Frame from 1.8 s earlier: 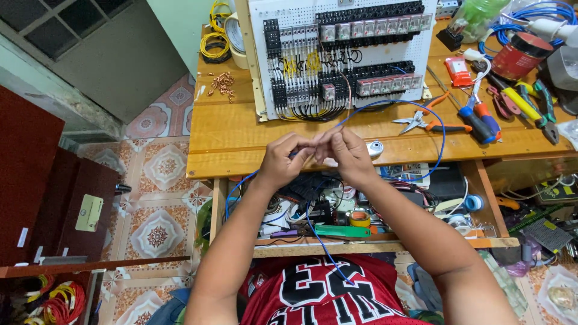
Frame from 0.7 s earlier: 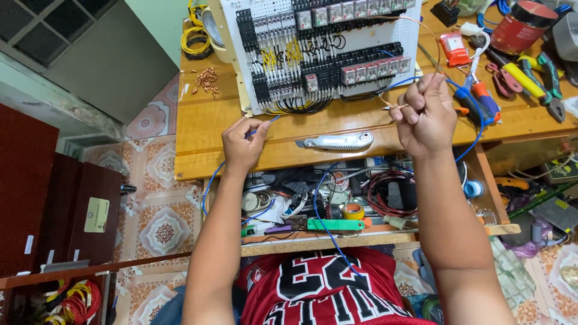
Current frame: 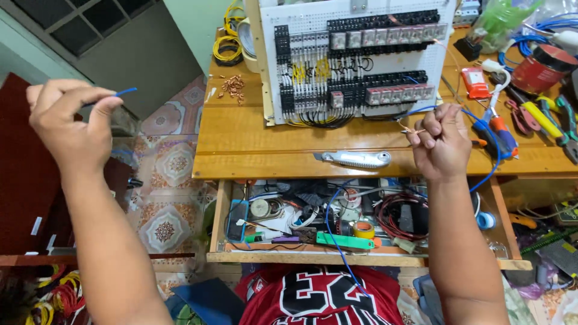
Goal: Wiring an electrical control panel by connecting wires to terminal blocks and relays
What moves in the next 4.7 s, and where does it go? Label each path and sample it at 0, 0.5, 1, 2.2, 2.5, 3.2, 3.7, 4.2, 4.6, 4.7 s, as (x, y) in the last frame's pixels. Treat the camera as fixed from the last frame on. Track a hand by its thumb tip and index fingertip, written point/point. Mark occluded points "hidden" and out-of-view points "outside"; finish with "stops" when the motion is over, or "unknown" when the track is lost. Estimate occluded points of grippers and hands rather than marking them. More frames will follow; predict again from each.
blue wire with bare copper end: (471, 115) (461, 109) (460, 104) (437, 136) (436, 137) (425, 140) (419, 142) (418, 141) (421, 138) (421, 137)
blue insulation strip: (113, 95) (163, 89) hidden hidden hidden hidden hidden hidden hidden hidden
left hand: (123, 90)/(110, 94) (162, 95)/(161, 96) (187, 65)/(184, 57) (308, 135)/(311, 136) (302, 137)/(303, 138) (309, 149)/(311, 146) (309, 152)/(312, 147) (314, 148)/(318, 146) (212, 117)/(204, 110) (186, 117)/(178, 112)
right hand: (455, 105)/(441, 117) (447, 107)/(435, 123) (436, 112)/(419, 123) (341, 145)/(342, 141) (339, 147)/(341, 146) (337, 154)/(336, 154) (332, 155)/(328, 155) (337, 156)/(335, 154) (348, 147)/(345, 148) (348, 146)/(346, 147)

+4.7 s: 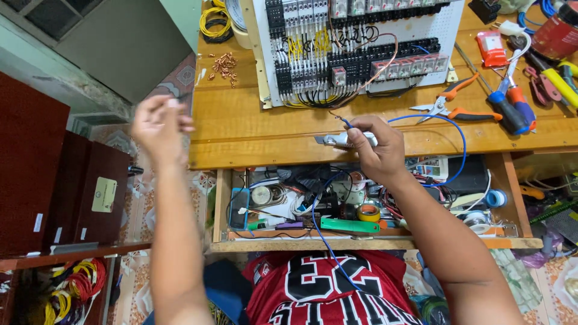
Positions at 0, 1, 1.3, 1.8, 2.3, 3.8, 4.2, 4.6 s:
blue wire with bare copper end: (433, 115) (434, 116) (450, 117) (442, 121) (440, 109) (437, 112) (451, 109) (427, 94)
left hand: (175, 104)/(166, 98) (245, 106)/(240, 92) (337, 126)/(335, 120) (330, 126)/(324, 112) (337, 135)/(341, 134) (310, 122)/(316, 123) (200, 87)/(201, 89) (162, 97)/(166, 111)
right hand: (352, 128)/(349, 129) (350, 129)/(347, 128) (351, 129)/(349, 126) (352, 127)/(348, 128) (343, 148)/(343, 124) (372, 136)/(360, 144) (375, 134)/(364, 141) (364, 130)/(356, 137)

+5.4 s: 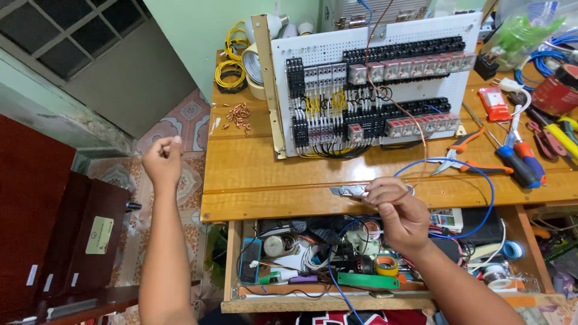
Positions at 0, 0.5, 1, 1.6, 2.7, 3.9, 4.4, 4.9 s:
blue wire with bare copper end: (452, 160) (461, 180) (443, 177) (428, 170) (439, 174) (469, 183) (508, 187) (532, 199)
left hand: (178, 141)/(178, 142) (338, 238)/(338, 197) (304, 204)/(308, 205) (319, 213)/(318, 210) (343, 246)/(344, 222) (294, 136)/(297, 137) (305, 142)/(316, 124) (313, 203)/(332, 203)
right hand: (381, 203)/(373, 207) (346, 235)/(343, 234) (350, 211)/(347, 191) (369, 210)/(353, 188) (353, 228)/(344, 221) (416, 208)/(374, 183) (404, 148)/(388, 144) (430, 109)/(425, 111)

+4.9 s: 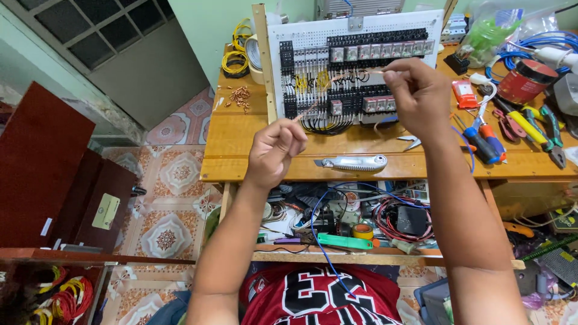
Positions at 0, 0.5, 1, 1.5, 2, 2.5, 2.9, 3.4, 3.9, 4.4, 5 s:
blue wire with bare copper end: (456, 132) (448, 139) (446, 144) (456, 146) (467, 150) (444, 143) (442, 146) (433, 145) (432, 145) (427, 146) (415, 147)
left hand: (288, 132)/(305, 139) (269, 131)/(272, 93) (295, 127)/(268, 88) (316, 156)/(325, 122) (351, 198)/(374, 180) (332, 179)/(350, 164) (333, 184)/(354, 174) (328, 179)/(347, 170) (327, 173)/(340, 157) (341, 177)/(346, 149) (333, 160)/(334, 148)
right hand: (388, 73)/(384, 75) (371, 106)/(370, 103) (354, 148)/(351, 147) (371, 154)/(365, 156) (382, 126)/(385, 126) (343, 169)/(334, 151) (342, 165)/(344, 160) (339, 159)/(337, 159) (342, 137)/(345, 148) (345, 127)/(342, 142) (337, 128)/(334, 142)

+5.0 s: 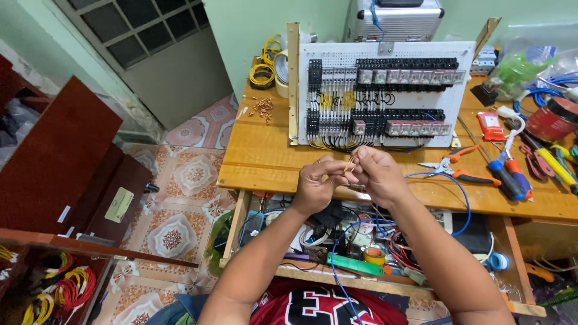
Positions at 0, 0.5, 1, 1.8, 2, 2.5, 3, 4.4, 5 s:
blue wire with bare copper end: (438, 173) (443, 169) (450, 171) (441, 160) (419, 151) (393, 156) (367, 150) (418, 195) (471, 200)
left hand: (353, 178)/(355, 166) (335, 181)/(352, 169) (334, 180)/(347, 176) (309, 158)/(324, 130) (311, 146)/(316, 120) (341, 187)/(360, 177) (333, 172)/(336, 180) (296, 159)/(303, 170) (346, 149)/(350, 159)
right hand: (358, 146)/(354, 160) (359, 151)/(360, 166) (359, 163)/(360, 163) (358, 161)/(354, 160) (344, 186)/(338, 175) (369, 188)/(370, 190) (416, 137)/(369, 145) (404, 129)/(415, 137) (372, 200)/(391, 202)

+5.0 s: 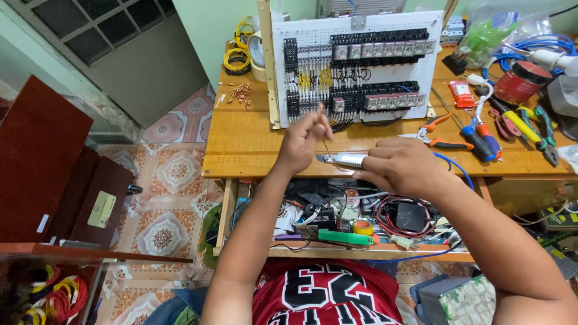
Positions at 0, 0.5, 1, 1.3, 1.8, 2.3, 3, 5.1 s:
blue wire with bare copper end: (447, 160) (398, 147) (441, 165) (459, 206) (390, 222) (385, 206) (380, 205) (394, 138)
left hand: (327, 124)/(331, 134) (344, 163)/(348, 174) (336, 182)/(334, 193) (341, 179)/(342, 195) (325, 144)/(329, 156) (326, 146)/(331, 158) (340, 158)/(355, 157) (249, 142)/(261, 139)
right hand: (355, 171)/(374, 171) (388, 114)/(396, 115) (467, 168)/(466, 161) (427, 199)/(428, 214) (355, 158)/(352, 133) (354, 142)/(342, 149) (361, 134)/(362, 154) (527, 161)/(522, 164)

